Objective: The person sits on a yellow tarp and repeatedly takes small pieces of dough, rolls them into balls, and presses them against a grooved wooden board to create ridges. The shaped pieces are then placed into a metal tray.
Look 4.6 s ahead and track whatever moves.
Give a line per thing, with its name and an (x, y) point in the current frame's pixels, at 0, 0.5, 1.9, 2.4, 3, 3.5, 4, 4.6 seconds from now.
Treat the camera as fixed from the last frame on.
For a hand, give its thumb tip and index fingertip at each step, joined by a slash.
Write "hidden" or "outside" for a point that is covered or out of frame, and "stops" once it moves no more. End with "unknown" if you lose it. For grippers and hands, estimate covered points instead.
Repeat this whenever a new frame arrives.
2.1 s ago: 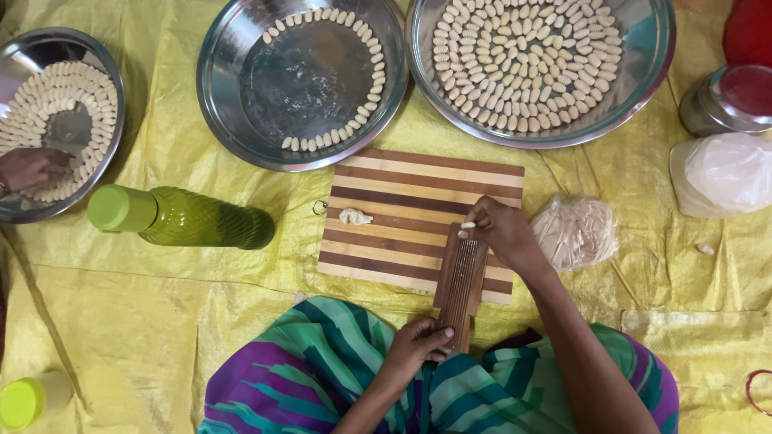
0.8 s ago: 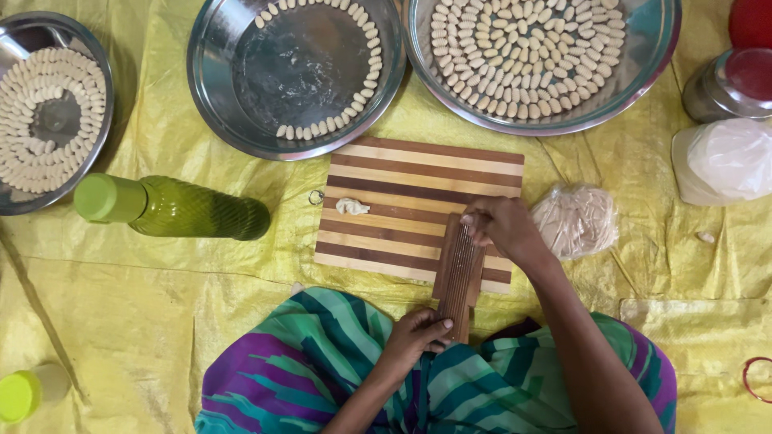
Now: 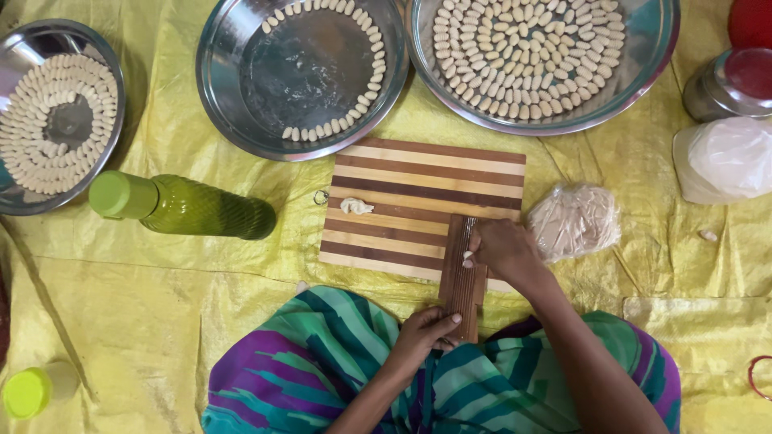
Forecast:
small dough piece: (468, 256) (467, 244) (470, 221) (469, 208) (404, 162) (298, 138) stops
lump of dough: (356, 206) (356, 206) (356, 206) (356, 206) (356, 206) (356, 206) (356, 206) (370, 225)
left hand: (457, 315)/(455, 329) (455, 314)/(455, 327) (453, 316)/(454, 326) (453, 321)/(453, 326) (322, 229)/(328, 229) (328, 226)/(334, 227) (328, 224)/(334, 226) (335, 225)/(340, 224)
right hand: (468, 264)/(476, 254) (475, 231)/(480, 218) (487, 215)/(477, 209) (472, 211)/(467, 202) (433, 137)/(413, 148) (303, 134)/(298, 126) (302, 127)/(295, 127) (382, 227)/(374, 213)

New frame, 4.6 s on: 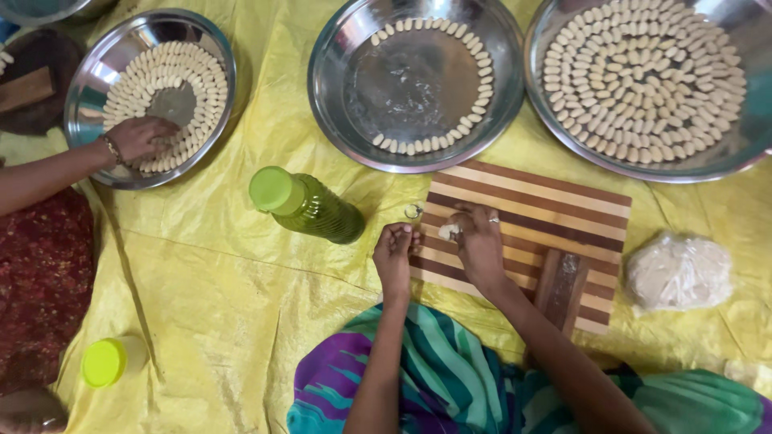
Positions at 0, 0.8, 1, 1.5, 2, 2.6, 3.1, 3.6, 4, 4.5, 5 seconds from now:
lump of dough: (450, 231) (466, 270) (465, 268) (456, 270) (446, 238) (450, 252) stops
small dough piece: hidden hidden hidden hidden (514, 247) (517, 242) (525, 245) (534, 236) (529, 235) (528, 232) (535, 234)
left hand: (408, 227)/(411, 227) (473, 278)/(475, 269) (471, 276)/(472, 267) (468, 277)/(467, 270) (447, 249)/(454, 236) (409, 235)/(400, 229) (398, 235)/(395, 225) stops
right hand: (456, 235)/(452, 220) (486, 276)/(482, 271) (484, 274)/(481, 265) (488, 282)/(478, 268) (521, 244)/(509, 237) (516, 245)/(511, 245) (525, 243)/(519, 239) (531, 232)/(522, 231) (527, 235)/(522, 232) (530, 233)/(525, 234) (531, 234)/(525, 228)

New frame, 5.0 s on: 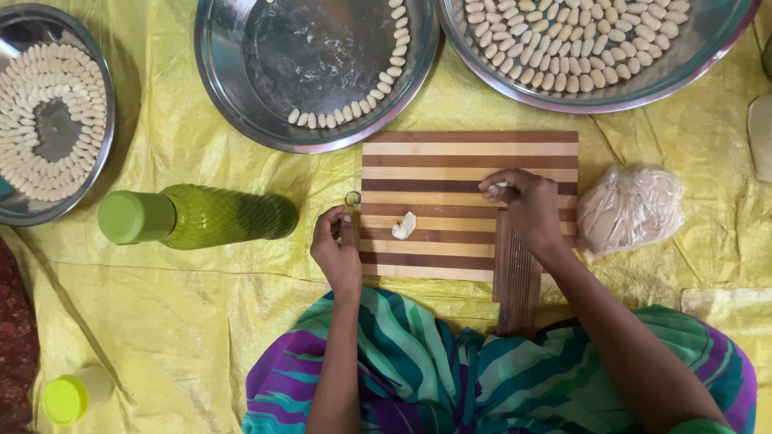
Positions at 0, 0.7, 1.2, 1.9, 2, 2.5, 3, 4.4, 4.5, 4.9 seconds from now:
grooved wooden paddle: (517, 274) (517, 274) (519, 273) (493, 249) (490, 247) (485, 245) (484, 246) (484, 243) stops
small dough piece: (497, 186) (495, 183) (489, 186) (506, 171) (506, 176) (506, 170) (495, 179) (494, 221) stops
left hand: (346, 218)/(342, 209) (455, 256)/(454, 263) (514, 321)/(505, 317) (498, 309)/(495, 303) (495, 305)/(493, 298) (489, 298)/(487, 295) stops
right hand: (492, 187)/(484, 181) (492, 184)/(485, 177) (487, 186)/(487, 183) (507, 174)/(504, 170) (506, 178)/(504, 174) (509, 168)/(503, 171) (497, 175)/(495, 174) (503, 229)/(490, 217) (497, 230)/(490, 217) (491, 232)/(497, 207)

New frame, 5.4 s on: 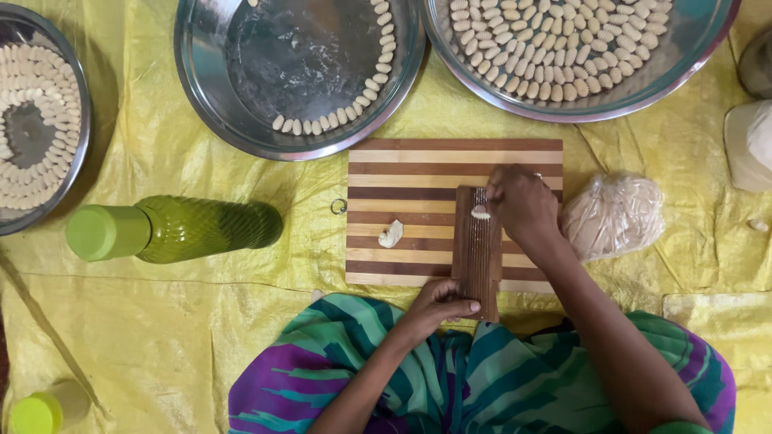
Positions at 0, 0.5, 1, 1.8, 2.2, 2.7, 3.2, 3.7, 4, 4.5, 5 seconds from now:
grooved wooden paddle: (478, 252) (480, 255) (480, 255) (494, 266) stops
lump of dough: (391, 235) (391, 235) (391, 235) (391, 235) (391, 235) (391, 235) (393, 243) (419, 260) stops
small dough piece: (480, 213) (485, 204) (485, 195) (311, 115) (276, 126) stops
left hand: (476, 305)/(473, 302) (477, 311)/(480, 306) (478, 313)/(478, 307) (450, 278)/(455, 284) (450, 281)/(454, 285) (451, 281)/(454, 283) (392, 239)/(376, 230) (423, 264)/(426, 252) (421, 265)/(423, 253) (424, 264)/(426, 259) (427, 264)/(423, 253)
right hand: (488, 205)/(493, 195) (503, 210)/(487, 193) (499, 194)/(491, 185) (325, 111)/(321, 106) (290, 119)/(279, 115) (282, 122)/(277, 119) (408, 202)/(404, 196) (438, 270)/(425, 247) (435, 269)/(426, 253) (438, 262)/(432, 252) (441, 261)/(436, 251)

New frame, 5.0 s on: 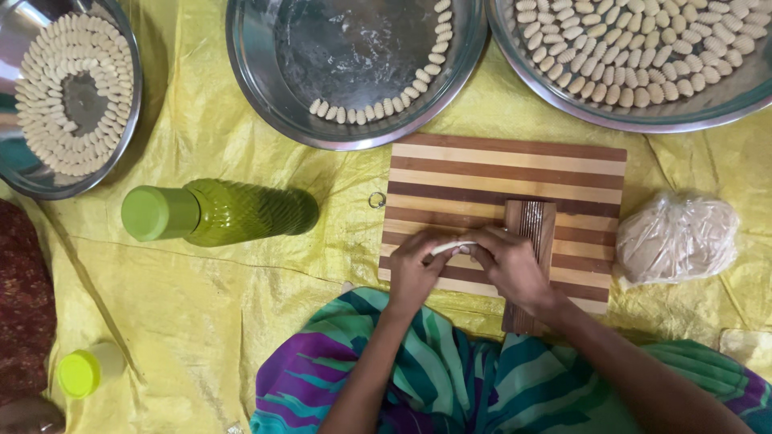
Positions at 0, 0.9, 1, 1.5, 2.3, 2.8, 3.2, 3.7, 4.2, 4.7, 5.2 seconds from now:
lump of dough: (450, 246) (447, 249) (446, 247) (436, 219) (426, 200) stops
small dough piece: hidden hidden hidden (519, 200) (530, 172) (571, 184) (541, 206) (504, 203) (540, 194) (560, 182) (529, 185)
left hand: (454, 251)/(452, 240) (453, 248)/(450, 245) (451, 248)/(448, 244) (438, 234)/(435, 208) (573, 374)/(581, 349) unknown
right hand: (470, 249)/(466, 239) (469, 252)/(465, 244) (470, 250)/(468, 239) (517, 200)/(506, 190) (521, 173)/(519, 171) (552, 192)/(552, 188) (522, 208)/(522, 207) (499, 209)/(491, 198) (538, 203)/(529, 185) (555, 190)/(551, 172) (528, 187)/(520, 174)

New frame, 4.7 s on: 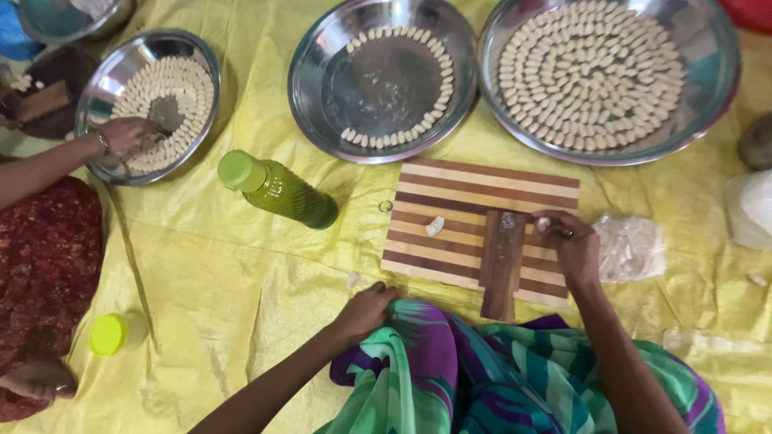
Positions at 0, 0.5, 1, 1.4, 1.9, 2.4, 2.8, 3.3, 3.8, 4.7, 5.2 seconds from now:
grooved wooden paddle: (502, 262) (502, 262) (502, 262) (508, 252) (493, 255) (480, 259) stops
small dough piece: (543, 223) (519, 222) (529, 216) (523, 224) (519, 227) (526, 229) (533, 229) stops
left hand: (391, 317)/(390, 300) (389, 256)/(402, 250) (475, 374)/(489, 368) (481, 310)/(470, 307) (463, 301)/(463, 302) (450, 303)/(451, 305) stops
right hand: (539, 229)/(537, 216) (519, 223)/(514, 213) (527, 222)/(523, 212) (522, 225)/(516, 222) (523, 228)/(515, 219) (523, 232)/(524, 222) (527, 230)/(526, 222) stops

